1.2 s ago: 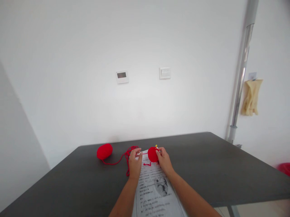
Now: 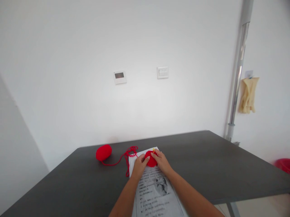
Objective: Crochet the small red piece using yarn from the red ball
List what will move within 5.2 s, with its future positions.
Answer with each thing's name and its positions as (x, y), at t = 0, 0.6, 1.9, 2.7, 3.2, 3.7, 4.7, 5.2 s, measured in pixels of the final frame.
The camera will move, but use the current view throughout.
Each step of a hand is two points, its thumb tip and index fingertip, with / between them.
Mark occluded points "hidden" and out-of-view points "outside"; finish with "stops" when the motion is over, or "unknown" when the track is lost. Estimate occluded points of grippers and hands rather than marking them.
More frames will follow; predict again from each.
small red crochet piece: (151, 159) (148, 156) (150, 161) (149, 153) (149, 153) (149, 155) (148, 161) (148, 162)

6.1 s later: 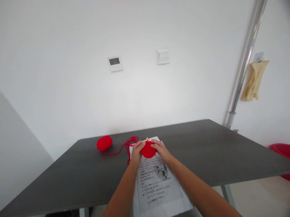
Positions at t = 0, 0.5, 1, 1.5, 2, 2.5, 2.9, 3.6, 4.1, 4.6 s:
small red crochet piece: (148, 149) (146, 149) (150, 142) (150, 141) (149, 141) (150, 144) (150, 143) (150, 146) (147, 146) (152, 145)
right hand: (151, 145)/(151, 148) (149, 147)/(149, 149) (152, 141)/(153, 142) (153, 141)/(152, 141) (152, 141)/(150, 141) (152, 140)/(150, 141) (153, 139)/(150, 142) (153, 140)/(153, 143) (151, 140)/(152, 144) (154, 139)/(152, 142)

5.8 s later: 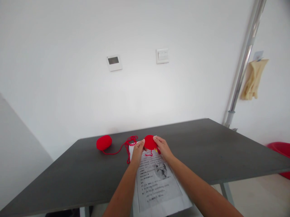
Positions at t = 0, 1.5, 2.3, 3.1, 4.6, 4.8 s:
right hand: (153, 137)/(151, 140) (153, 138)/(151, 139) (152, 142)/(149, 142) (151, 143)/(148, 142) stops

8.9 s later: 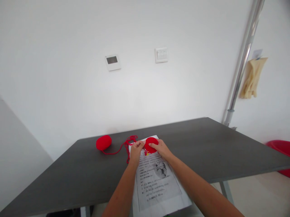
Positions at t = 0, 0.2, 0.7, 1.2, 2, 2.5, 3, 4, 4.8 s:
small red crochet piece: (152, 145) (152, 145) (152, 145) (152, 145) (153, 145) (153, 145) (153, 145) (145, 147) (149, 142)
left hand: (145, 142)/(144, 146) (146, 142)/(145, 146) (146, 142)/(145, 147) (146, 143)/(145, 147) (147, 143)/(146, 148) (148, 144)/(147, 146) (148, 145)/(148, 147) (140, 141)/(138, 141) (145, 141)/(146, 140)
right hand: (149, 144)/(148, 145) (149, 144)/(149, 145) (149, 144)/(149, 144) (149, 144)/(149, 145) (150, 144)/(151, 146) (150, 143)/(150, 145) (149, 143)/(150, 146) (155, 139)/(155, 141) (153, 139)/(151, 143)

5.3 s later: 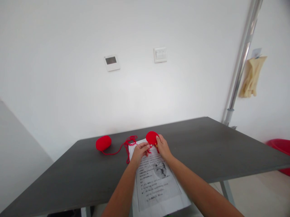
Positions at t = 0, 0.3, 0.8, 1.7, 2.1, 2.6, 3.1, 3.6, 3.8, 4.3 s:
small red crochet piece: (152, 138) (155, 136) (160, 133) (165, 133) (163, 133) (152, 136) (144, 145) (140, 144) (141, 144) (146, 147)
red-handled crochet hook: (157, 149) (157, 149) (157, 149) (157, 149) (157, 149) (157, 149) (157, 149) (157, 149) (154, 143) (151, 143)
left hand: (150, 145)/(150, 146) (151, 147)/(151, 146) (149, 145)/(149, 146) (140, 142)/(141, 142) (134, 142)/(133, 139) (135, 142)/(133, 137) (144, 141)/(142, 141) (138, 141)/(136, 141) (140, 142)/(136, 140) (145, 145)/(142, 138)
right hand: (157, 136)/(156, 141) (159, 134)/(157, 137) (162, 133)/(159, 134) (168, 132)/(168, 137) (166, 131)/(166, 136) (155, 135)/(155, 139) (152, 137)/(151, 140) (155, 139)/(153, 138) (153, 143)/(151, 142) (150, 144)/(150, 148)

